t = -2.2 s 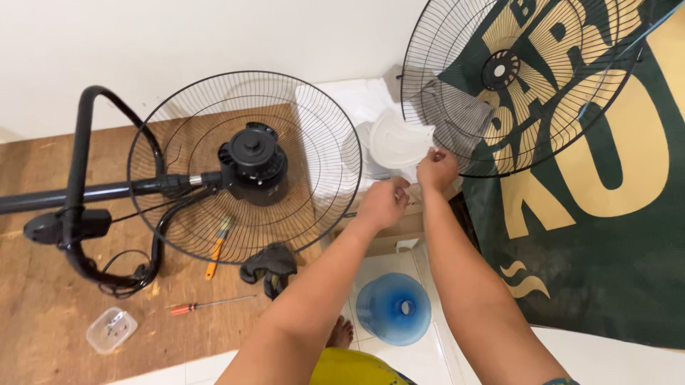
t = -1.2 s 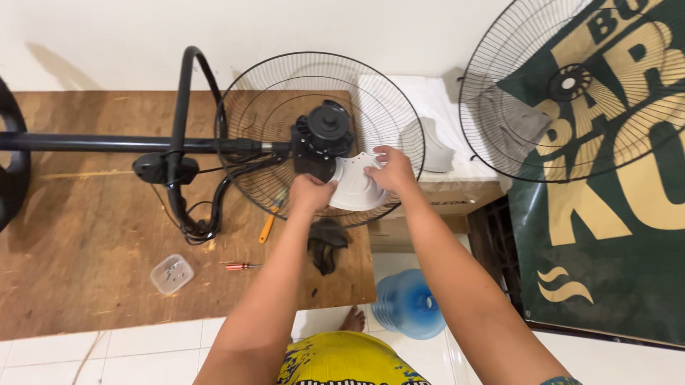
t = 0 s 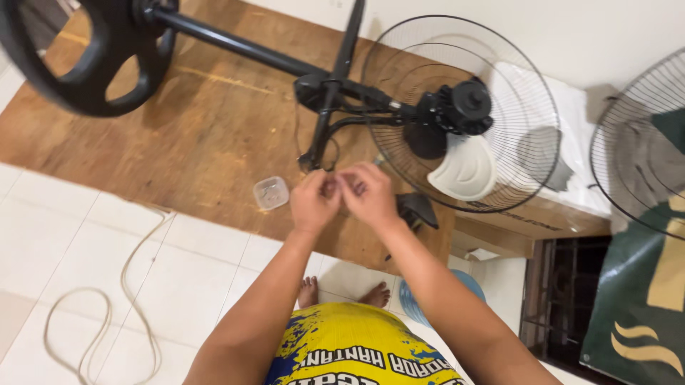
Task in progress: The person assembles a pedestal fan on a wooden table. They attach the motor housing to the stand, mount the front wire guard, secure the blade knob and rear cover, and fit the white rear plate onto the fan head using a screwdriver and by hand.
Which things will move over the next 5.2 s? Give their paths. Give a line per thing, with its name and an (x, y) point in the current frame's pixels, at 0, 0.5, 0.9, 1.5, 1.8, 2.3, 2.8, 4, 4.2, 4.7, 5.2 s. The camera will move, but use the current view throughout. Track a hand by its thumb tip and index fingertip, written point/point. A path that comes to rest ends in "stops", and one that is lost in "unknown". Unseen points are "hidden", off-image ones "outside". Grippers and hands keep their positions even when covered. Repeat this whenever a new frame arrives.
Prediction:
red-handled screwdriver: hidden hidden hidden hidden hidden hidden hidden (443, 121) (430, 121) (414, 124) (425, 110)
left hand: (339, 183)/(332, 184) (272, 210)/(260, 191) (279, 211)/(261, 185) (274, 212)/(261, 187) (274, 210)/(255, 185) (333, 223)/(338, 208) (344, 216)/(348, 209) (462, 151)/(442, 139) (461, 147)/(436, 139) (461, 149)/(440, 148) (461, 132)/(441, 129)
right hand: (341, 177)/(343, 173) (281, 194)/(278, 189) (278, 194)/(277, 192) (275, 196)/(272, 195) (271, 192)/(267, 188) (360, 216)/(362, 214) (367, 221)/(369, 219) (491, 150)/(493, 148) (490, 151)/(491, 150) (508, 140)/(506, 140) (496, 118)/(497, 117)

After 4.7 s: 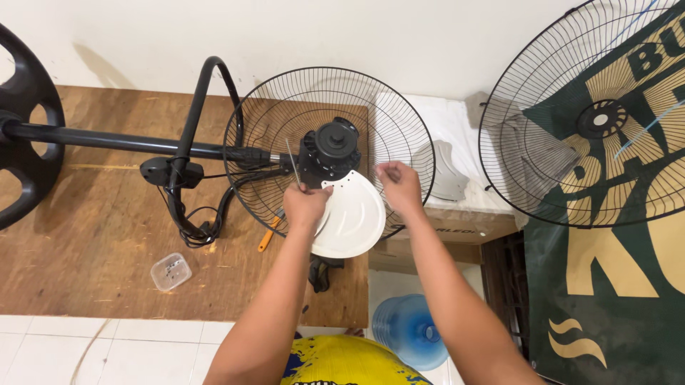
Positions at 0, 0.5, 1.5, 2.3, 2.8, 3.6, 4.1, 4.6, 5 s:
white fan blade: (350, 216) (350, 200) (337, 199) stops
red-handled screwdriver: (295, 172) (304, 154) (296, 148) (297, 144) (296, 146) (294, 143) hidden hidden hidden
left hand: (331, 189)/(310, 193) (334, 171)/(311, 173) (328, 167)/(310, 162) (327, 169)/(308, 164) (327, 169)/(310, 164) (301, 163)/(294, 152) (306, 149)/(300, 143) (336, 131)/(322, 127) (337, 133)/(326, 127)
right hand: (376, 170)/(378, 169) (359, 152)/(361, 150) (351, 161)/(353, 159) (337, 169)/(359, 159) (336, 168)/(371, 153) (343, 171)/(368, 158) stops

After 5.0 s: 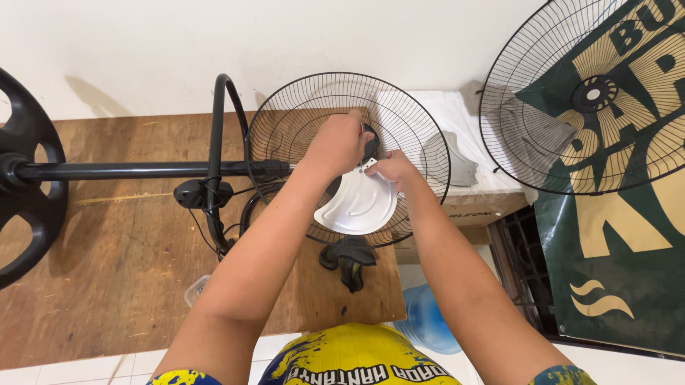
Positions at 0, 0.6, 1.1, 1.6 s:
red-handled screwdriver: hidden (364, 136) (363, 150) (361, 163)
left hand: (371, 134)/(358, 130) (372, 137)/(361, 134) (374, 141)/(370, 137) (350, 156)/(361, 155)

